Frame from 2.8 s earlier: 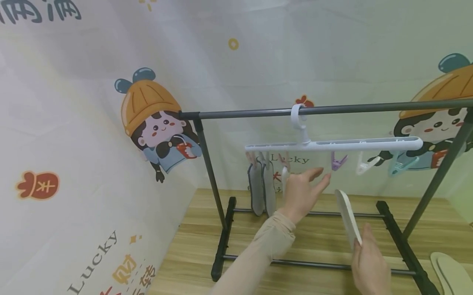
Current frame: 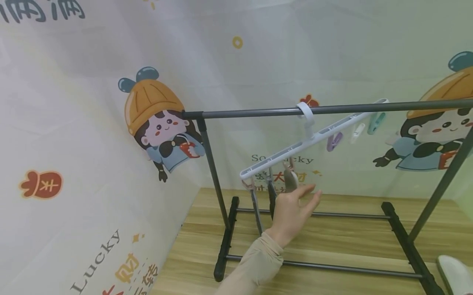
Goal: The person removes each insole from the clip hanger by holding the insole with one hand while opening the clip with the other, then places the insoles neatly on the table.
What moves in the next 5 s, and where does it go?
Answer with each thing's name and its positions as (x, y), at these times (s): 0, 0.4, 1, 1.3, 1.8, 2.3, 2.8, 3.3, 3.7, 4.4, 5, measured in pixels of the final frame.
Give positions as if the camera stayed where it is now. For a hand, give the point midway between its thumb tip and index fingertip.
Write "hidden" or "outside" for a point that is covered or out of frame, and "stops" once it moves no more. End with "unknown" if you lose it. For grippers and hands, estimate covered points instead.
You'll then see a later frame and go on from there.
white insole: (290, 180) (290, 180) (290, 180) (290, 180) (290, 180) (290, 180) (295, 204) (297, 203) (296, 205) (299, 208) (308, 210)
left hand: (307, 186) (306, 188) (301, 188) (298, 187) (290, 182) (284, 175) (285, 173) (285, 168) stops

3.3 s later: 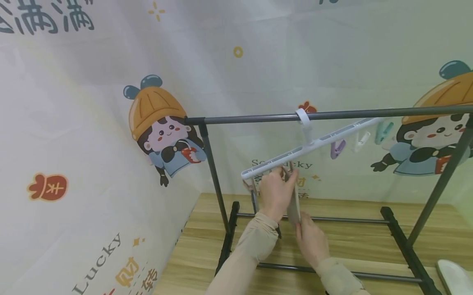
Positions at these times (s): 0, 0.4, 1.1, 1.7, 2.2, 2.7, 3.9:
white insole: (295, 202) (293, 205) (296, 207) (304, 208) (319, 215) (351, 219) hidden
white clip hanger: (312, 146) (316, 147) (314, 147) (310, 148) (309, 148) (317, 149) (321, 151)
left hand: (285, 172) (283, 170) (283, 172) (283, 172) (283, 172) (281, 172) (279, 187)
right hand: (288, 212) (287, 213) (291, 217) (302, 219) (319, 230) (351, 235) unknown

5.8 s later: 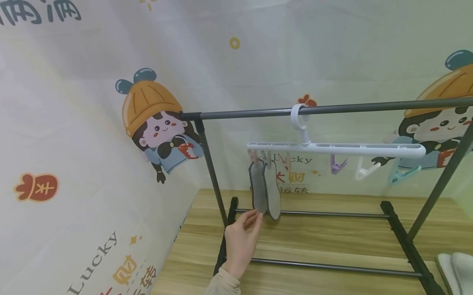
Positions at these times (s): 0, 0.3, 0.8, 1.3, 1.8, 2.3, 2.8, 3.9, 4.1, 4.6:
gray insole with dark edge: (272, 191) (272, 191) (272, 191) (272, 191) (272, 191) (272, 191) (266, 204) (263, 202) (263, 203) (267, 208)
white clip hanger: (322, 148) (322, 148) (322, 148) (322, 148) (322, 148) (322, 148) (317, 144) (311, 143) stops
left hand: (253, 208) (250, 208) (246, 203) (245, 193) (247, 179) (250, 169) (258, 166) (258, 169) (258, 170) (254, 172)

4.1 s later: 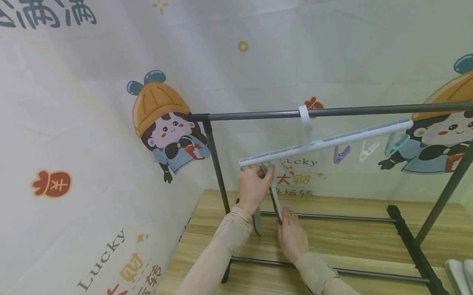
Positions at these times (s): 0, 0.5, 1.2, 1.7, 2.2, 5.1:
gray insole with dark edge: (275, 199) (278, 204) (297, 211) (320, 214) (351, 216) (455, 269)
left hand: (264, 171) (260, 173) (260, 169) (258, 175) (263, 199) (249, 225)
right hand: (272, 210) (276, 213) (294, 222) (314, 226) (342, 231) unknown

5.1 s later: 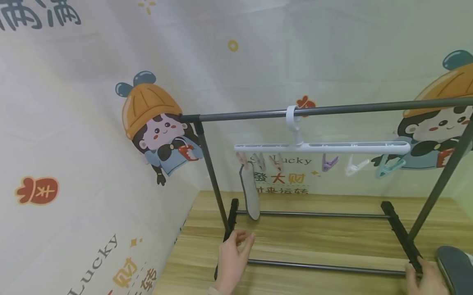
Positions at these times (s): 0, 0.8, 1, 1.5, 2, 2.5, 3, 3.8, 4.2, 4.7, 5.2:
left hand: (244, 226) (238, 216) (238, 213) (235, 206) (230, 196) (230, 186) (232, 177) (236, 159) (239, 156) (240, 158) (241, 163)

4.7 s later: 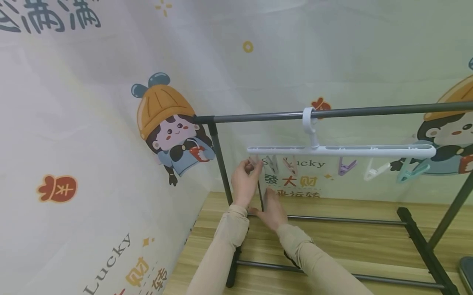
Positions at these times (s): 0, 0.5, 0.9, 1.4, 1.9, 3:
gray insole with dark edge: (260, 191) (261, 193) (264, 198) (267, 202) (289, 208) (307, 215)
left hand: (251, 159) (252, 165) (254, 168) (253, 170) (253, 170) (258, 191)
right hand: (252, 194) (256, 194) (257, 200) (263, 209) (280, 218) (297, 220)

